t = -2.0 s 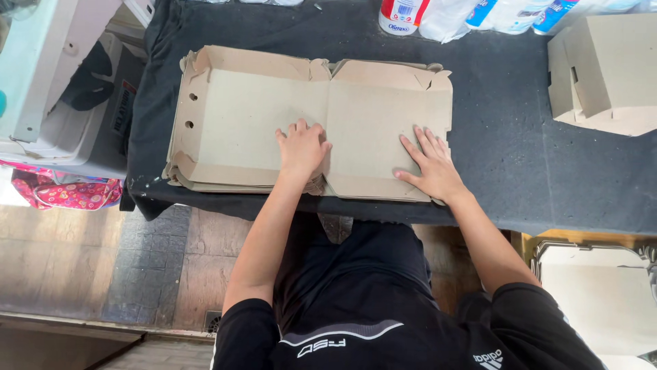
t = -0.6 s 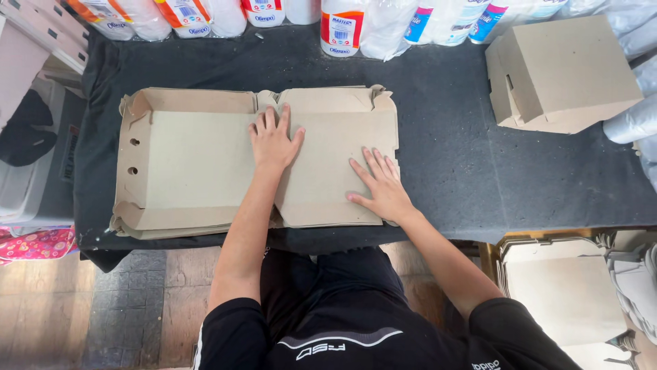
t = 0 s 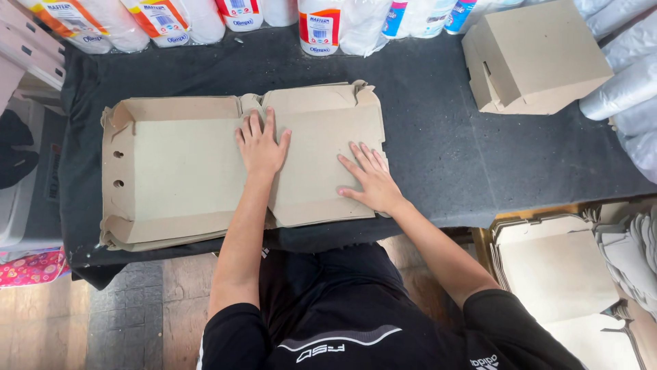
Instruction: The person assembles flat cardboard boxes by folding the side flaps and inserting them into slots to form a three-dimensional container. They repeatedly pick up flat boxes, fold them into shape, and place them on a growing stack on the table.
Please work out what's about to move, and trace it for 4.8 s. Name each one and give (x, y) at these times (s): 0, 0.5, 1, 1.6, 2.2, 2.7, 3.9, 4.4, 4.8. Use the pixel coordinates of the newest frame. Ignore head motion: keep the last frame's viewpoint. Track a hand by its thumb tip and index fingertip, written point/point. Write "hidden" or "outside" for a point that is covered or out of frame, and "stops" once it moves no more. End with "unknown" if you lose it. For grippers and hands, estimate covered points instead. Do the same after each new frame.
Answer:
brown cardboard clamshell box: (542, 51) (542, 51) (542, 51) (548, 58) (534, 43) (505, 52) (322, 136) (305, 160) (313, 147)
left hand: (289, 131)/(270, 111) (371, 177)/(363, 154) (388, 189)/(381, 163) (388, 188)/(382, 162) (385, 188)/(378, 162) (376, 182)/(377, 169) (342, 217)/(312, 186) (336, 216)/(322, 185) (328, 231)/(314, 202)
right hand: (337, 193)/(338, 157) (378, 160)/(379, 147) (506, 114)/(508, 89) (521, 106)/(521, 86) (540, 80)/(557, 60) (572, 93)/(596, 70) (399, 172)/(407, 142) (370, 195)/(376, 166) (395, 155)/(401, 130)

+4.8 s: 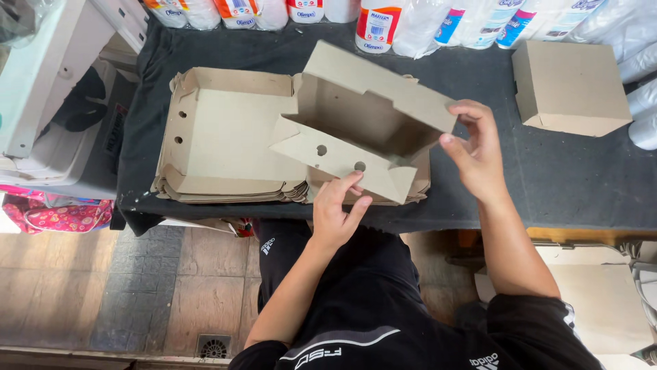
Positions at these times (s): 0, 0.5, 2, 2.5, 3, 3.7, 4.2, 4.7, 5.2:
brown cardboard clamshell box: (364, 121) (356, 103) (312, 117) (288, 126) (288, 125) (292, 130) (294, 131) (296, 130) (300, 129)
left hand: (371, 197)/(360, 169) (260, 180)/(256, 149) (307, 163)/(305, 159) (376, 187)/(379, 181) (373, 182)/(377, 178) (360, 97)/(363, 75) (374, 82)/(377, 86) (362, 90)/(372, 78) (279, 92)/(290, 76)
right hand: (447, 132)/(456, 110) (494, 104)/(496, 98) (432, 152)/(433, 132) (388, 180)/(401, 140) (387, 183)/(400, 145) (398, 207)/(404, 161) (398, 216)/(402, 173) (404, 213)/(408, 170) (415, 197)/(416, 162)

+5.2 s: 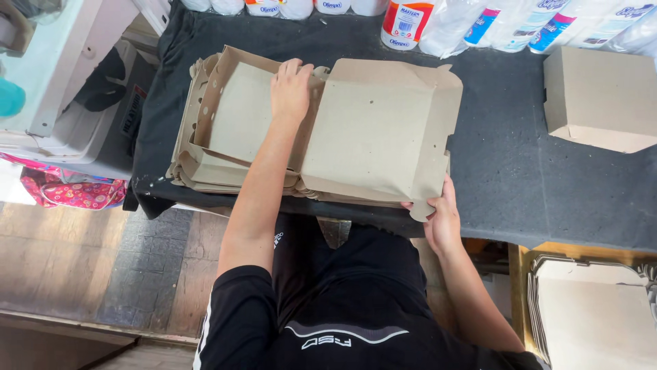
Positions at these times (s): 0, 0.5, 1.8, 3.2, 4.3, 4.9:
left hand: (298, 85)/(310, 69) (308, 85)/(311, 81) (292, 127)/(289, 117) (203, 129)/(203, 128) (226, 86)/(224, 90) (216, 91)/(212, 63)
right hand: (430, 203)/(434, 167) (435, 200)/(443, 167) (436, 174)/(454, 149) (294, 197)/(287, 177) (296, 190)/(290, 177) (297, 189)/(290, 178)

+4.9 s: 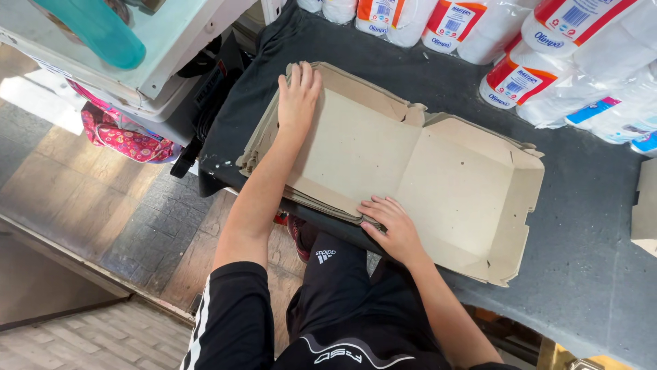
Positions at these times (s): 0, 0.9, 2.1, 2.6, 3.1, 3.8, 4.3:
left hand: (307, 98)/(314, 71) (320, 108)/(317, 92) (355, 195)/(345, 169) (356, 196)/(345, 170) (357, 197)/(346, 172) (355, 197)/(347, 173) (366, 196)/(368, 186)
right hand: (363, 224)/(358, 209) (360, 223)/(356, 210) (358, 229)/(356, 216) (386, 250)/(376, 225) (417, 268)/(410, 242) (459, 278)/(456, 251) (491, 273)/(492, 256)

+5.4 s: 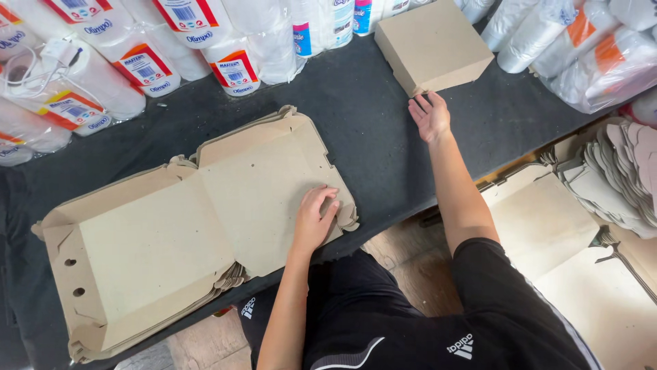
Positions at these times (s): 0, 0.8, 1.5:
brown cardboard clamshell box: (433, 46) (433, 37) (403, 66)
right hand: (432, 93)/(431, 93) (445, 60)/(435, 81) (422, 98)/(418, 111)

